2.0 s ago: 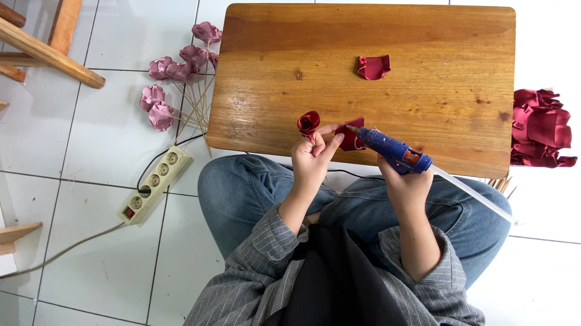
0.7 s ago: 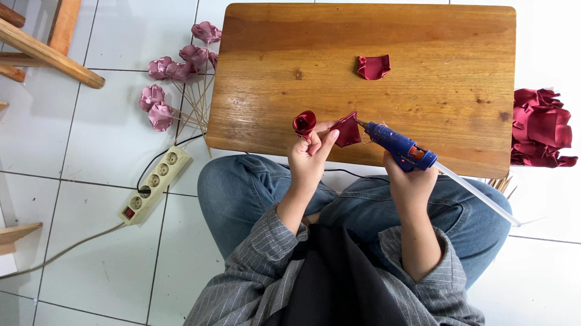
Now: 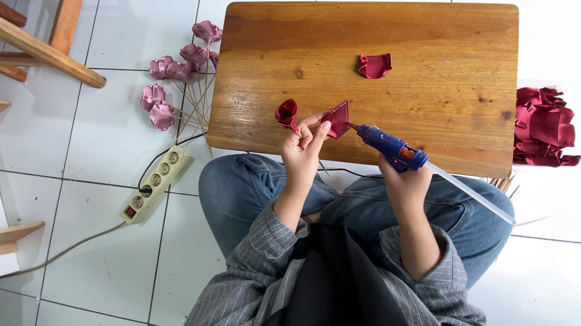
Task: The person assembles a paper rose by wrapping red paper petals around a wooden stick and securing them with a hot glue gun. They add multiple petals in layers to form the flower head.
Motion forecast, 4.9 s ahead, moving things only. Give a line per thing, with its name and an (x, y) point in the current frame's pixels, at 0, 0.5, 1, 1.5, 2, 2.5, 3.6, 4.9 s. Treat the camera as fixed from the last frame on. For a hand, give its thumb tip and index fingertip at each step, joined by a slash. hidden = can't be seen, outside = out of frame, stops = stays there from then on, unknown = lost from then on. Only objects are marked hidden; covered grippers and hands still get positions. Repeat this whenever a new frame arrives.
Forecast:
blue hot glue gun: (392, 148) (389, 149) (383, 154) (415, 136) (446, 107) stops
red rose on a wooden stick: (287, 113) (283, 111) (281, 110) (284, 108) (339, 109) (374, 128) (356, 121) (353, 151)
red satin petal: (337, 120) (335, 118) (334, 115) (336, 117) (367, 138) (379, 163) (382, 166) (370, 163)
left hand: (329, 124)/(309, 152) (325, 121)/(305, 150) (325, 120)/(307, 149) (324, 122)/(302, 150) (360, 133)/(336, 152) (380, 154)/(348, 162) (365, 153)/(351, 153) (348, 163)/(349, 159)
right hand: (385, 152)/(396, 173) (382, 155)/(394, 177) (377, 159)/(388, 176) (398, 144)/(414, 152) (438, 121)/(445, 119) (405, 167)/(416, 173) (390, 169)/(386, 153) (385, 161)/(388, 168)

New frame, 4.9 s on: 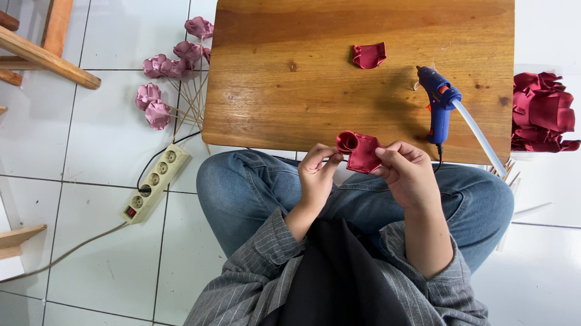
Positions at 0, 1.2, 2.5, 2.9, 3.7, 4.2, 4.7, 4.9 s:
red rose on a wooden stick: (347, 142) (342, 143) (353, 160) (351, 160) (337, 145) (347, 150) (353, 154) (356, 157)
left hand: (343, 155)/(343, 150) (343, 154)/(344, 152) (344, 154)/(346, 159) (343, 156)/(346, 158) (340, 153)/(344, 150) (352, 158)/(354, 155) (354, 160)/(355, 159) (354, 159)/(356, 160)
right hand: (379, 151)/(383, 158) (371, 149)/(378, 160) (372, 155)/(377, 164) (371, 156)/(376, 166) (368, 156)/(363, 159) (351, 164)/(354, 161) stops

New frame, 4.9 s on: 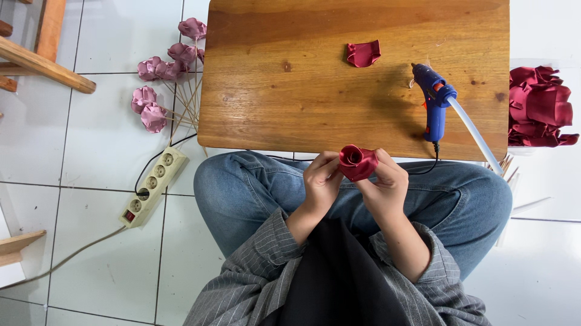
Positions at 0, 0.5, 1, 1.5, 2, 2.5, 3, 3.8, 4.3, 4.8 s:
red rose on a wooden stick: (352, 157) (365, 163) (374, 163) (373, 163) (376, 162) (374, 164) (376, 166) (386, 180) stops
red satin petal: (362, 165) (371, 167) (377, 163) (372, 156) (371, 155) (368, 155) (370, 159) hidden hidden hidden
left hand: (350, 159)/(353, 160) (350, 158)/(354, 162) (352, 160)/(356, 160) (346, 159)/(352, 157) (345, 159)/(352, 156) (348, 158)/(353, 160) (353, 162)/(356, 166) (366, 171)/(365, 178) (367, 174)/(365, 184) (371, 177)/(366, 186)
right hand: (346, 166)/(351, 166) (351, 168)/(360, 159) (355, 169)/(368, 158) (353, 166)/(362, 162) (354, 163)/(360, 162) (351, 164)/(363, 160) (348, 170)/(357, 168) (353, 188)/(363, 184) (353, 196)/(360, 189) (350, 194)/(365, 191)

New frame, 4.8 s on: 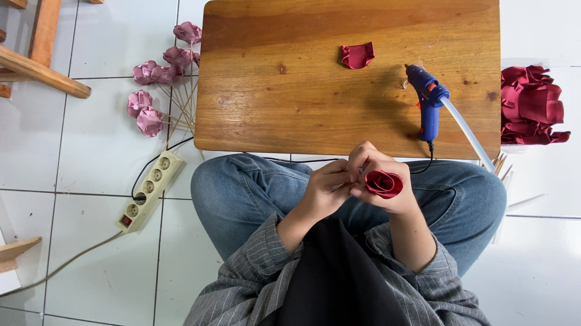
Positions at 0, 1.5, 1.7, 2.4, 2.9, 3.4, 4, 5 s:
red rose on a wooden stick: (382, 183) (378, 160) (379, 160) (369, 163) (365, 171) (358, 176) (355, 175) (362, 178)
left hand: (366, 177)/(361, 185) (359, 162)/(356, 160) (357, 162)/(357, 160) (352, 162)/(351, 160) (353, 165)/(354, 163) (349, 166)/(352, 165) (349, 165)/(351, 166) (349, 170)/(352, 161)
right hand: (345, 193)/(360, 191) (368, 178)/(387, 163) (365, 167)/(383, 164) (362, 165)/(367, 170) (371, 176)/(373, 155) (370, 175)/(366, 163) (365, 172)/(360, 158) (329, 179)/(318, 179)

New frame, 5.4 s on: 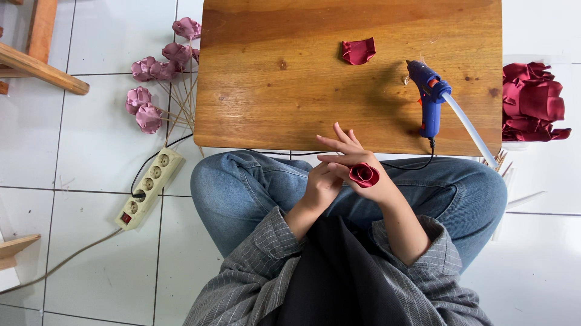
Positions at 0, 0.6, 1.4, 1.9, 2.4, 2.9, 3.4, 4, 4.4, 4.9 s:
red rose on a wooden stick: (364, 175) (358, 167) (346, 142) (349, 149) (347, 151) (316, 137) (299, 132) (291, 127) (296, 125) (300, 131)
red satin petal: (358, 51) (358, 51) (358, 51) (358, 51) (358, 51) (358, 51) (348, 53) (349, 118) (353, 137) (360, 133)
left hand: (344, 165)/(349, 170) (346, 159)/(351, 166) (342, 150)/(350, 153) (339, 150)/(348, 153) (339, 151)/(346, 153) (324, 147)/(330, 141) (308, 146)/(317, 147) (350, 134)/(320, 150) (343, 137)/(318, 153) (352, 143)/(329, 156)
right hand: (328, 168)/(318, 161) (326, 166)/(319, 145) (341, 151)/(341, 144) (333, 155)/(338, 146) (324, 162)/(333, 139) (352, 114)/(352, 97) (331, 90)/(347, 70) (359, 159)/(359, 135) (362, 142)/(386, 117) (365, 136)/(368, 132)

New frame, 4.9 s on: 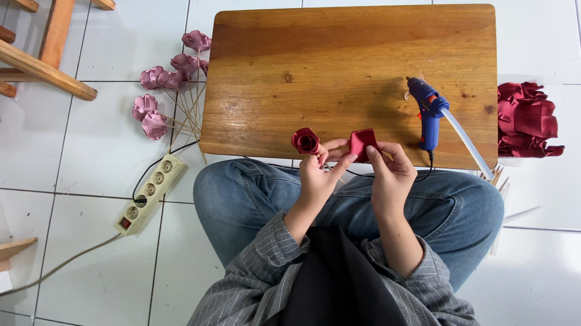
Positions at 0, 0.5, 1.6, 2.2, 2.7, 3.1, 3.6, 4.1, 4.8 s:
blue hot glue gun: (429, 102) (429, 102) (426, 106) (378, 151) (381, 151) (381, 151) (382, 151) (386, 149) (388, 147)
red rose on a wooden stick: (306, 141) (296, 137) (284, 136) (284, 132) (285, 133) (286, 134) (286, 134) (285, 134) (281, 135)
red satin petal: (363, 145) (353, 148) (335, 134) (337, 135) (339, 135) (339, 135) (339, 135) (337, 135) (334, 132)
left hand: (356, 154)/(333, 166) (340, 149)/(320, 163) (329, 138)/(310, 155) (332, 139)/(317, 150) (334, 141)/(325, 145) (333, 141)/(326, 144) (333, 140)/(326, 146) (332, 139)/(321, 152) (329, 136)/(312, 155)
right hand: (368, 147)/(371, 145) (353, 154)/(366, 157) (423, 131)/(425, 120) (362, 154)/(375, 169) (365, 155)/(382, 177) (368, 156)/(383, 177) (368, 156)/(384, 178) (375, 154)/(387, 176) (379, 150)/(388, 173)

